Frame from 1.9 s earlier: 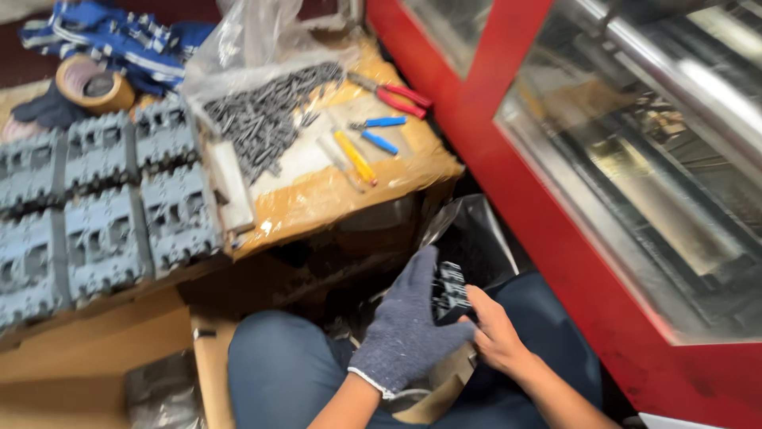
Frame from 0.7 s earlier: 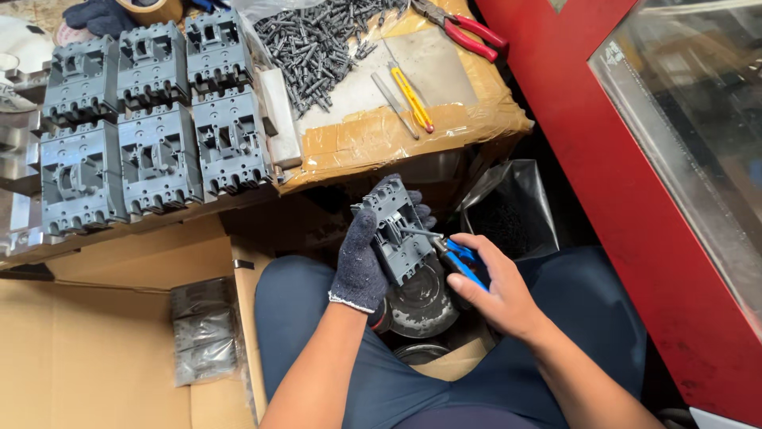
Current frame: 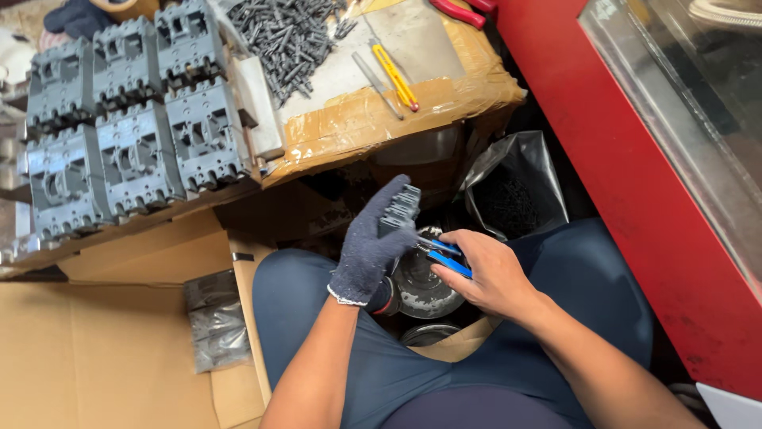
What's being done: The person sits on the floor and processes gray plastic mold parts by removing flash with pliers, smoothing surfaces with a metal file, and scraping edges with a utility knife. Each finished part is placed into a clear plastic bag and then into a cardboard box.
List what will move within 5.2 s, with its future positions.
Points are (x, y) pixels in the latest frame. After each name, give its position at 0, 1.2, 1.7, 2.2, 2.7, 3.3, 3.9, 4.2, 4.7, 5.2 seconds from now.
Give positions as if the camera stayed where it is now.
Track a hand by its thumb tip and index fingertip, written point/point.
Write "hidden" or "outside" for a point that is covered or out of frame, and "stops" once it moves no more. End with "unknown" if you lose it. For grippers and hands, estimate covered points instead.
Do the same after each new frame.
gray plastic molded housing: (400, 212) (418, 217) (376, 218) (407, 220) (382, 210) (414, 203) (398, 190) (370, 181) (348, 92) (347, 92)
blue-handled cutting pliers: (443, 253) (467, 211) (430, 260) (440, 268) (443, 213) (459, 108) (417, 38) stops
flat metal file: (377, 86) (377, 86) (377, 86) (377, 86) (377, 86) (377, 86) (356, 64) (421, 165) (399, 156) (380, 150)
left hand: (414, 234)/(404, 181) (429, 248)/(414, 186) (354, 220)/(387, 188) (423, 256)/(406, 181) (391, 201)/(384, 176) (423, 225)/(397, 176) (408, 207)/(387, 174) (378, 184)/(373, 154) (366, 111)/(364, 79) (364, 111)/(361, 82)
right hand: (435, 269)/(443, 239) (467, 220)/(465, 202) (428, 280)/(436, 237) (432, 279)/(422, 249) (462, 221)/(454, 210) (448, 121)/(465, 94) (385, 80)/(378, 67) (436, 166)/(426, 161) (409, 167)/(401, 186) (390, 163)/(384, 181)

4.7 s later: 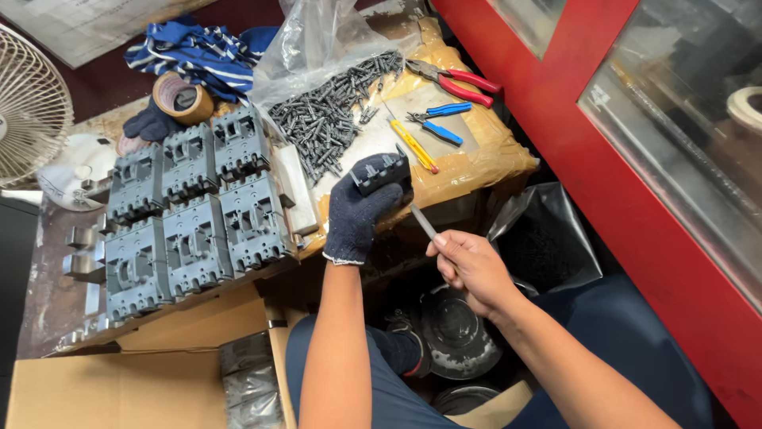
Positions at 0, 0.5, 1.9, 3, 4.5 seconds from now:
gray plastic molded housing: (381, 176) (379, 176) (447, 281) (391, 179) (380, 172)
flat metal file: (431, 231) (412, 225) (499, 220) (534, 202) (400, 207)
left hand: (398, 192)/(395, 163) (396, 192)/(392, 166) (454, 319)/(442, 301) (405, 192)/(393, 159) (390, 187)/(378, 153)
right hand: (440, 237)/(434, 256) (421, 234)/(416, 250) (491, 230)/(485, 243) (536, 214)/(521, 228) (399, 208)/(398, 226)

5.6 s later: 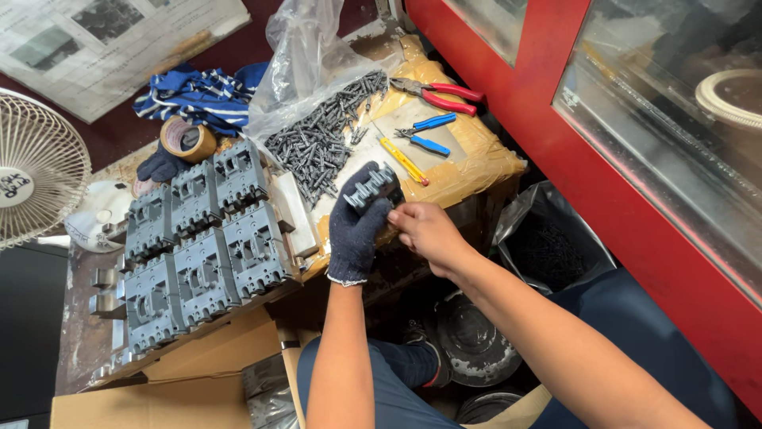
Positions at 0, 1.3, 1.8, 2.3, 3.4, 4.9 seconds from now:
gray plastic molded housing: (374, 189) (475, 306) (476, 298) (465, 292) (484, 339) (482, 319)
flat metal file: (393, 212) (380, 179) stops
yellow utility knife: (402, 160) (400, 147) (378, 133) (354, 143) (526, 314) (509, 319)
left hand: (386, 202)/(371, 167) (474, 327)/(476, 303) (478, 320)/(476, 288) (469, 313)/(466, 287) (486, 332)/(495, 308) (497, 342)/(489, 310)
right hand: (396, 217)/(399, 234) (410, 160)/(411, 146) (391, 146)/(386, 132) (363, 148)/(359, 140) (498, 316)/(496, 306) (492, 326)/(500, 319)

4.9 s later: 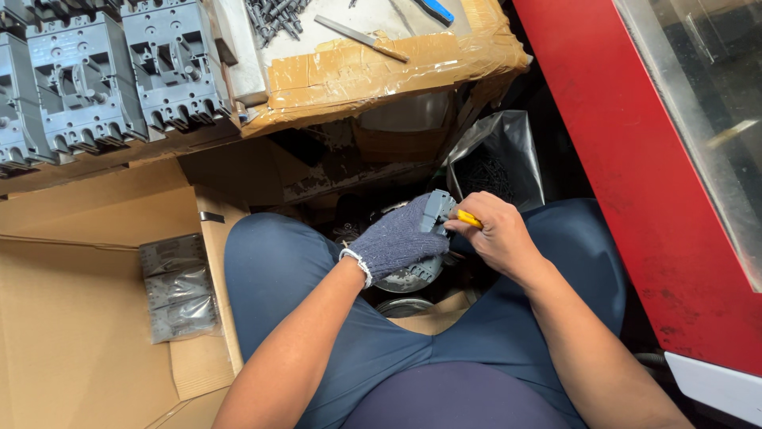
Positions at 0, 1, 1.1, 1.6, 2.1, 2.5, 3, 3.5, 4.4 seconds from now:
gray plastic molded housing: (437, 217) (428, 225) (427, 227) (429, 232) (429, 231) (449, 195) (391, 194) (395, 193) (383, 179)
yellow utility knife: (467, 218) (439, 234) (437, 235) (440, 235) (490, 200) (505, 212) (433, 232) (412, 237) (413, 250)
left hand: (447, 239)/(444, 210) (434, 251)/(439, 223) (434, 250)/(437, 224) (434, 249)/(437, 229) (430, 224)/(446, 196) (414, 196)/(418, 165) (364, 163)/(401, 164) (376, 170)/(400, 160) (366, 164)/(386, 140)
right hand: (446, 224)/(456, 218) (442, 238)/(449, 226) (441, 237)/(448, 227) (436, 230)/(454, 230) (460, 206)/(464, 196) (460, 225)/(482, 209) (435, 239)/(430, 233) (415, 247)/(419, 242) (407, 254)/(408, 245)

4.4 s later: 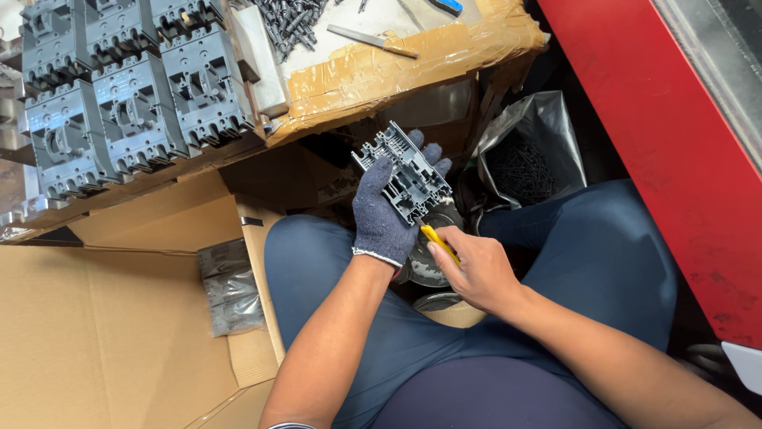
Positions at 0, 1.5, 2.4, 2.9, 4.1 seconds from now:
gray plastic molded housing: (402, 174) (387, 182) (383, 182) (404, 187) (418, 197)
yellow utility knife: (437, 242) (444, 212) (457, 211) (469, 213) (430, 229)
left hand: (384, 161)/(404, 135) (353, 161)/(384, 136) (349, 161)/(382, 139) (373, 183)/(397, 131) (403, 203)/(415, 146)
right hand: (431, 246)/(432, 237) (449, 226)/(450, 203) (452, 218)/(446, 215) (457, 223)/(447, 208) (434, 244)/(453, 248)

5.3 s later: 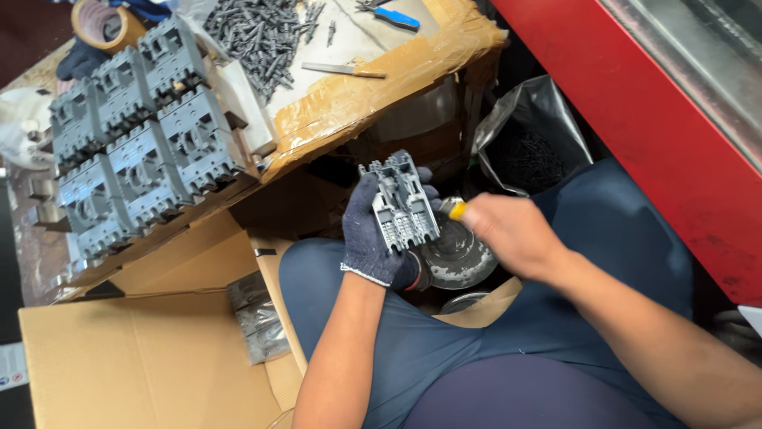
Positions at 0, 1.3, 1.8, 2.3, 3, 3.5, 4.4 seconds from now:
gray plastic molded housing: (400, 203) (384, 201) (382, 200) stops
yellow utility knife: (455, 210) (438, 227) (439, 220) (441, 228) (434, 236) (433, 235) (460, 218)
left hand: (370, 177)/(410, 165) (352, 179)/(377, 158) (356, 185)/(381, 165) (351, 189)/(360, 153) (355, 188)/(383, 167) (357, 189)/(370, 158) (345, 208)/(358, 148)
right hand: (469, 210)/(472, 224) (452, 237)/(433, 216) (451, 231)/(432, 210) (447, 234)/(435, 223) (441, 244)/(430, 227) (441, 244)/(429, 226) (453, 230)/(444, 214)

